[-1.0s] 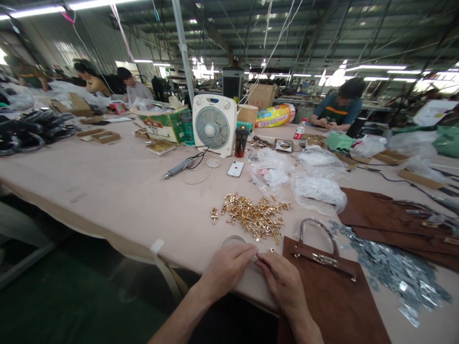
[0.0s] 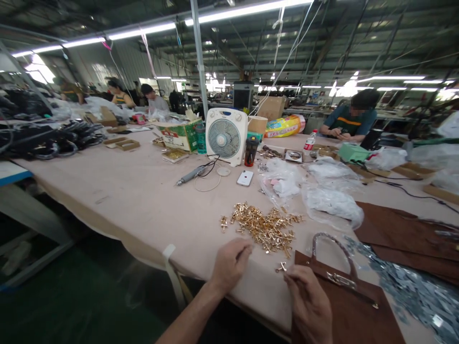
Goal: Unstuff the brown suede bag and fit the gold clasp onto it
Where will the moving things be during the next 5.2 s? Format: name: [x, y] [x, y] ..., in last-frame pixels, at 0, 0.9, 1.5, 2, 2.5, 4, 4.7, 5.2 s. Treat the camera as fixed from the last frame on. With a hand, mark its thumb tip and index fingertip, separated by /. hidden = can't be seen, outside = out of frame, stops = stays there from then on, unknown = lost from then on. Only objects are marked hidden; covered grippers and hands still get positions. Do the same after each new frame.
gold clasp: [281, 268] [281, 268] [284, 266] [309, 245] [329, 265] [334, 268] [330, 262] [337, 268]
left hand: [249, 249]/[253, 251] [208, 217]/[210, 203] [298, 274]/[301, 258] [331, 242]/[328, 244] [347, 255]/[339, 253] [347, 255]/[341, 261] [341, 253]/[335, 264] [352, 265]/[342, 262]
right hand: [287, 278]/[285, 277] [321, 263]/[317, 262] [332, 265]/[327, 264] [354, 270]/[348, 268] [362, 271]/[356, 269] [364, 272]/[357, 263] [345, 268]/[342, 254] [361, 272]/[350, 266]

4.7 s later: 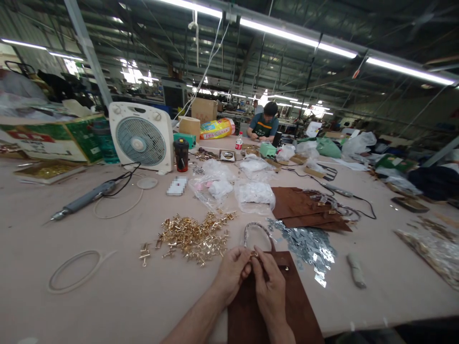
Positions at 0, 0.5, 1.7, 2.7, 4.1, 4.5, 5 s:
gold clasp: [254, 254] [260, 257] [254, 259] [261, 258] [270, 279] [271, 263] [271, 263]
brown suede bag with handle: [271, 304] [271, 304] [271, 304] [271, 304] [269, 319] stops
left hand: [251, 250]/[250, 261] [260, 258]/[255, 257] [252, 249]/[248, 264] [261, 262]/[261, 254] [248, 252]/[251, 258] [248, 253]/[250, 261] [247, 252]/[251, 245]
right hand: [256, 262]/[254, 248] [267, 260]/[263, 255] [256, 264]/[253, 257] [267, 262]/[262, 258] [273, 282]/[269, 279] [273, 260]/[269, 259] [275, 259]/[272, 261]

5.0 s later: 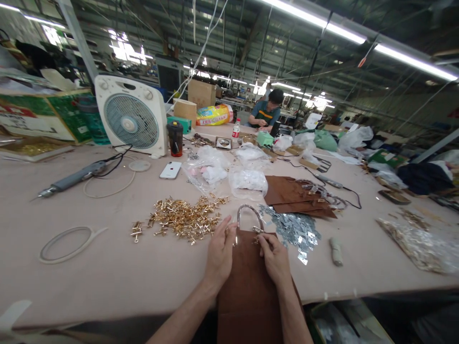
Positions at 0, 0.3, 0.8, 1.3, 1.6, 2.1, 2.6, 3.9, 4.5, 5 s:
brown suede bag with handle: [252, 289] [257, 284] [257, 279] [255, 278] [256, 276] [253, 274] [252, 274] [251, 276] stops
left hand: [233, 228]/[238, 223] [234, 221]/[238, 220] [245, 225]/[253, 228] [242, 228]/[250, 228] [241, 229]/[248, 230] [240, 227]/[246, 227] [240, 227]/[245, 226] stops
right hand: [260, 236]/[257, 238] [264, 235]/[260, 240] [265, 238]/[260, 237] [264, 242]/[259, 238] [264, 241]/[259, 237] [263, 242]/[257, 234] [261, 242]/[254, 236] [258, 243]/[251, 234] [261, 248]/[251, 234] [263, 247]/[252, 235]

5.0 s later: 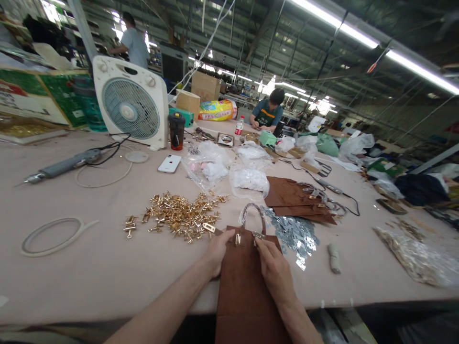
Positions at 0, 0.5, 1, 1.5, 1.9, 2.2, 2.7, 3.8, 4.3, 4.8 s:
brown suede bag with handle: [251, 289] [251, 286] [252, 285] [254, 287] [256, 287] [259, 287] [291, 316] outside outside [308, 329]
right hand: [264, 253]/[254, 239] [260, 249]/[253, 239] [261, 251]/[252, 239] [260, 251]/[252, 240] [261, 260]/[251, 241] [265, 258]/[268, 237] [262, 287]/[266, 265] outside/[364, 304] outside unknown

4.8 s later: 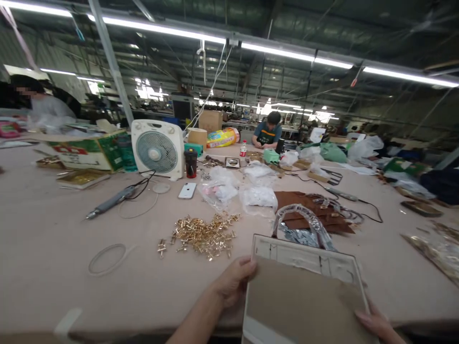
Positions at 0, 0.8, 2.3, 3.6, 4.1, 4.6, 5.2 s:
brown suede bag with handle: [305, 301] [268, 283] [274, 288] [269, 265] stops
left hand: [258, 265]/[268, 267] [245, 245]/[246, 236] [259, 256]/[269, 248] [255, 263]/[257, 255] unknown

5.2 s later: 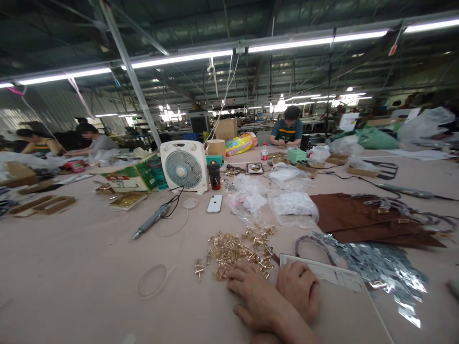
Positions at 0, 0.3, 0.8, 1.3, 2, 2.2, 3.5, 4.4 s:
small silver backing plate: hidden hidden hidden hidden hidden [378, 263] [374, 280] [367, 280]
left hand: [317, 290]/[319, 285] [324, 288]/[329, 288] [337, 283]/[342, 287] [338, 281]/[339, 280] [327, 282]/[329, 272] [329, 282]/[332, 273] [376, 286]/[372, 280] [378, 294]/[366, 275]
right hand: [234, 314]/[226, 296] [242, 316]/[243, 307] [256, 283]/[250, 276] [347, 274]/[337, 260] [375, 258]/[370, 255] [378, 259]/[375, 260] [381, 277]/[372, 270] [372, 278]/[364, 274]

